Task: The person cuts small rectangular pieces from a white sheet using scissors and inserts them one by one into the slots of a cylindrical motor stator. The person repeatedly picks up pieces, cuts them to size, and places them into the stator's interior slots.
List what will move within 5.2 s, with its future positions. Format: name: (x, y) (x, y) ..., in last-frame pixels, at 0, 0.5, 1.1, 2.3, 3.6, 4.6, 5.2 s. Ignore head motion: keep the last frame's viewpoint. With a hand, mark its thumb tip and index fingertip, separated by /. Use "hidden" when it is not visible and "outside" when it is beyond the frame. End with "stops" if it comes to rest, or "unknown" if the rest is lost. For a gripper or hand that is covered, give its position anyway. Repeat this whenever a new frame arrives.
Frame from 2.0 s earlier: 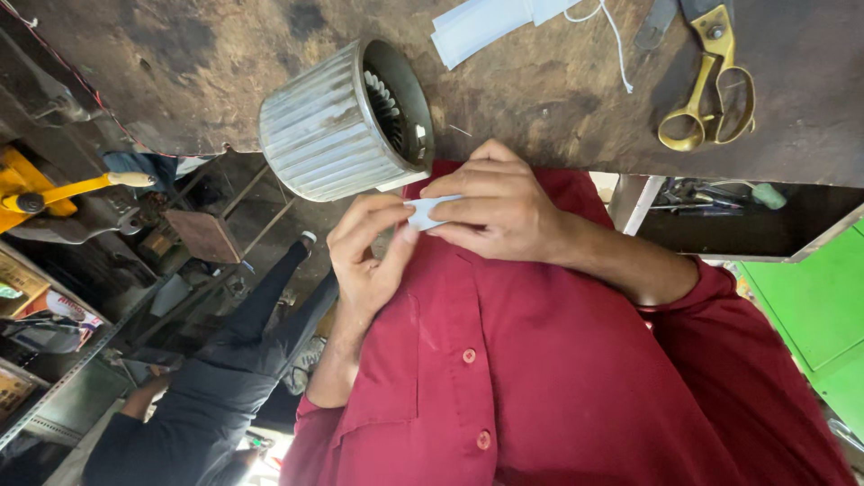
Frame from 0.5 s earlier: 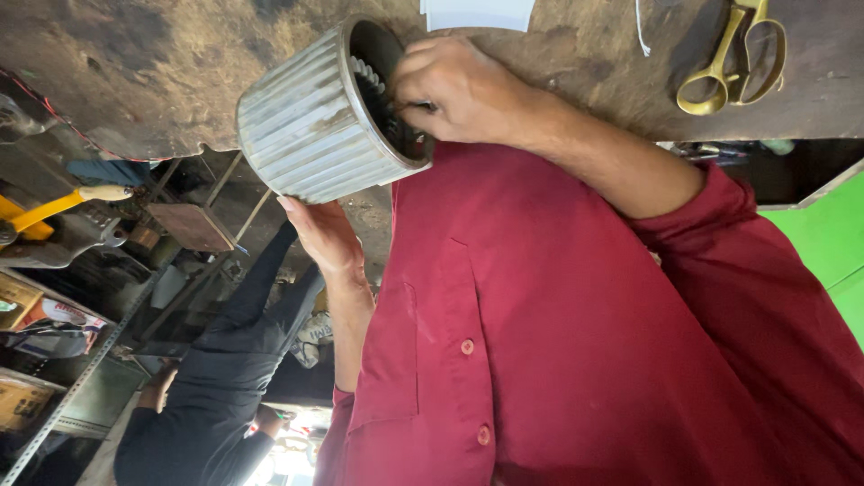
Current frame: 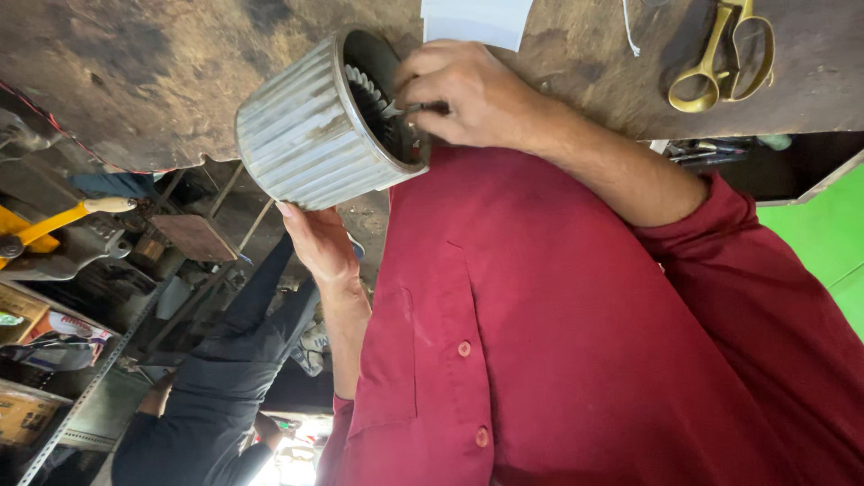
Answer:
ribbed cylindrical metal motor stator: (335, 119) (335, 116) (330, 119) (330, 119) (352, 123) (421, 88) (319, 114)
small white insulation piece: hidden hidden (507, 128) (451, 128) hidden hidden hidden
left hand: (280, 206)/(284, 160) (281, 206)/(283, 159) (261, 238)/(210, 203) (397, 242)/(340, 207) (334, 226)/(312, 173) (370, 230)/(303, 183) (324, 211)/(254, 170)
right hand: (408, 117)/(403, 107) (408, 108)/(388, 85) (513, 144)/(504, 133) (440, 139)/(443, 132) (443, 110)/(445, 97) (551, 108)/(557, 57) (496, 74)/(497, 9)

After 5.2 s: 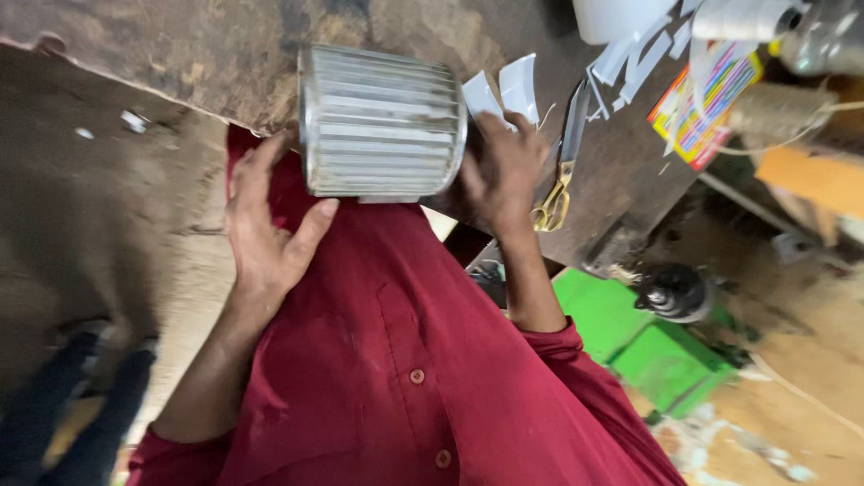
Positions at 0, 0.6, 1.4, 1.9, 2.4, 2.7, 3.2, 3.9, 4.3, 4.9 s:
ribbed cylindrical metal motor stator: (382, 124) (321, 120) (321, 120) (321, 120) (321, 120) (321, 120) (350, 151) (432, 160) (406, 160) (402, 117)
small white insulation piece: (482, 100) (471, 174) (494, 242) (486, 238) (451, 173) (444, 170) (458, 162) hidden hidden hidden
left hand: (331, 202)/(279, 138) (435, 235)/(438, 224) (456, 228)/(455, 210) (446, 255)/(440, 247) (289, 254)/(261, 217) (259, 233)/(241, 200) (255, 230)/(246, 206) (388, 251)/(325, 192) (377, 241)/(319, 186) (412, 213)/(343, 119)
right hand: (465, 162)/(487, 125) (459, 189)/(458, 174) (467, 256)/(478, 227) (451, 259)/(455, 248) (419, 188)/(422, 185) (417, 185)/(422, 184) (434, 178)/(435, 175) (505, 203)/(508, 154) (500, 183)/(499, 148) (476, 201)/(501, 159)

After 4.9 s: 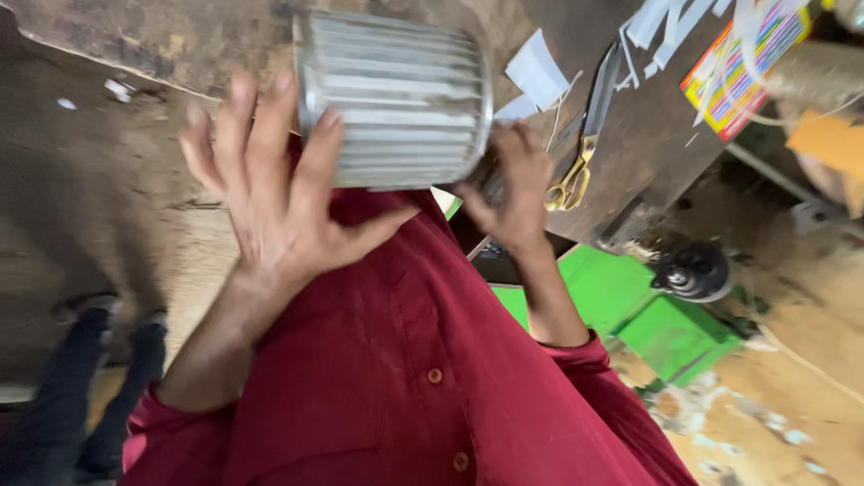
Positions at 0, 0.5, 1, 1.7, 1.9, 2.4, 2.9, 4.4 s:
ribbed cylindrical metal motor stator: (394, 101) (382, 126) (373, 75) (399, 87) (377, 88) (346, 99) (346, 109) (470, 110)
small white insulation piece: (516, 108) (510, 199) (488, 196) (476, 148) (461, 124) (449, 132) hidden hidden
left hand: (404, 204)/(330, 102) (414, 201)/(359, 101) (382, 166)/(346, 65) (417, 193)/(367, 145) (375, 186)/(226, 102) (316, 166)/(263, 100) (322, 177)/(279, 109) (421, 184)/(334, 92)
right hand: (471, 190)/(499, 147) (498, 190)/(510, 162) (471, 193)/(473, 164) (455, 163)/(465, 144) (449, 145)/(462, 127) (450, 141)/(466, 141) (444, 123)/(455, 125) (493, 161)/(520, 120)

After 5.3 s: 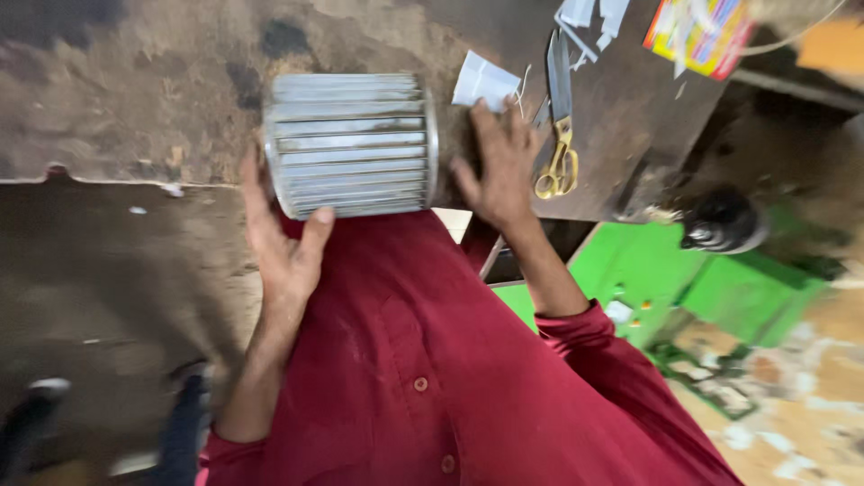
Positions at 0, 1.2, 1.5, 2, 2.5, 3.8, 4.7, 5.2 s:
ribbed cylindrical metal motor stator: (351, 146) (355, 115) (355, 115) (359, 127) (364, 130) (435, 112) (435, 112) (389, 147)
small white insulation piece: (483, 84) (452, 223) (439, 146) (403, 142) (421, 146) hidden hidden hidden
small white insulation piece: hidden (609, 79) (609, 79) (609, 79) (609, 79) (559, 187) (590, 138) (525, 139)
left hand: (332, 207)/(255, 143) (443, 234)/(446, 226) (412, 231)/(336, 168) (299, 183)/(280, 147) (303, 184)/(283, 145) (429, 231)/(412, 203) (434, 236)/(397, 200) (301, 197)/(287, 163)
right hand: (462, 168)/(482, 116) (465, 245)/(471, 230) (452, 156)/(460, 152) (428, 149)/(432, 143) (450, 163)/(455, 146) (486, 211)/(485, 196) (463, 179)/(467, 175) (434, 171)/(437, 166)

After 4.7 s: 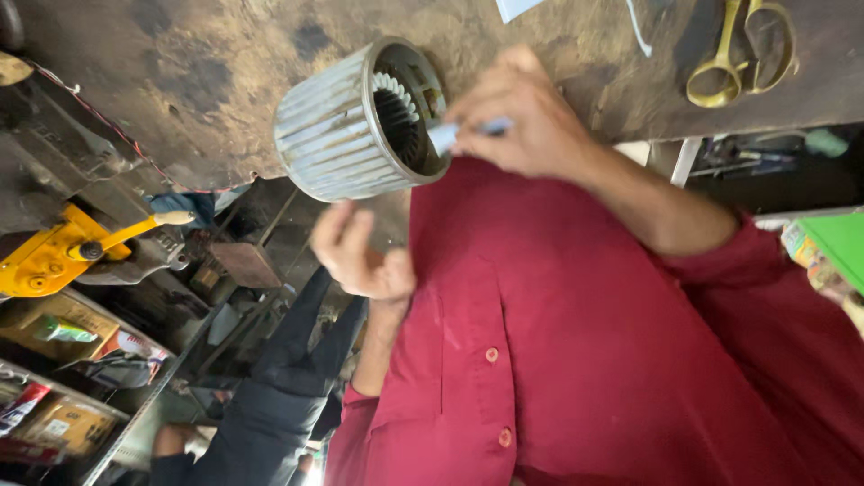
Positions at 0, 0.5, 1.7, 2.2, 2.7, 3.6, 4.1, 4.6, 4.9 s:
ribbed cylindrical metal motor stator: (362, 119) (369, 139) (375, 135) (376, 142) (379, 141) (348, 137) (335, 130) (322, 120) (322, 120)
small white insulation piece: (462, 132) (416, 138) (413, 135) (423, 130) hidden hidden hidden hidden hidden
small white insulation piece: (517, 8) (517, 8) (517, 8) (517, 8) (517, 8) (517, 8) (475, 60) (476, 244) (483, 246)
left hand: (403, 240)/(364, 207) (299, 213)/(301, 175) (301, 217)/(317, 173) (302, 217)/(315, 175) (305, 217)/(318, 176) (307, 225)/(318, 176) (297, 217)/(259, 181) (478, 224)/(465, 201) (467, 213)/(458, 189)
right hand: (455, 154)/(459, 146) (436, 144)/(440, 136) (459, 157)/(460, 132) (458, 152)/(455, 145) (458, 146)/(458, 142) (445, 166)/(419, 123) (482, 147)/(480, 57) (509, 190)/(497, 178) (488, 225)/(487, 212)

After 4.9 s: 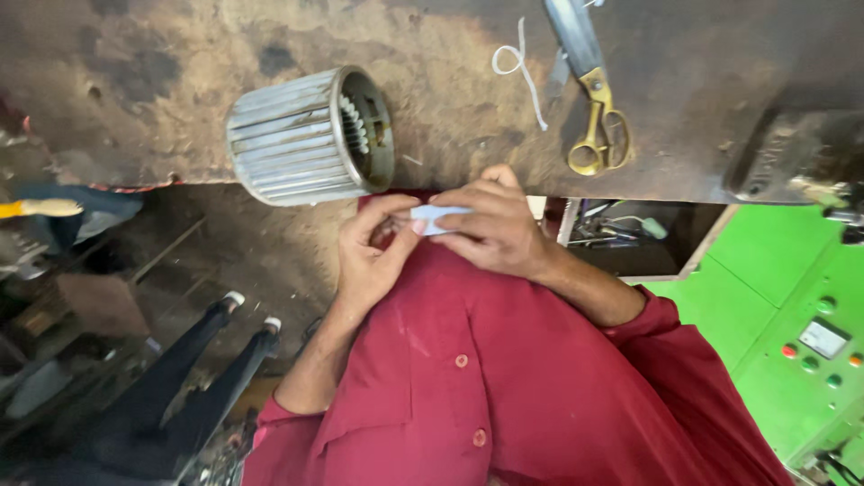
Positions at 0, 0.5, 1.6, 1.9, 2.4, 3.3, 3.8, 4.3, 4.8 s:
ribbed cylindrical metal motor stator: (311, 136) (311, 136) (334, 161) (372, 159) (337, 168) (305, 147) stops
small white insulation piece: (439, 217) (429, 172) hidden hidden hidden hidden hidden hidden hidden
small white insulation piece: hidden hidden hidden hidden hidden outside outside (412, 248) (428, 227)
left hand: (422, 227)/(417, 206) (392, 248)/(359, 208) (275, 235)/(277, 193) (314, 230)/(285, 192) (291, 232)/(258, 182) (225, 222)/(183, 187) (302, 213)/(264, 195) (409, 240)/(405, 234) (398, 258)/(394, 230)
right hand: (437, 238)/(439, 223) (418, 187)/(421, 181) (400, 186)/(391, 170) (444, 184)/(440, 153) (425, 184)/(442, 135) outside outside (415, 242)/(401, 187) (420, 252)/(415, 230)

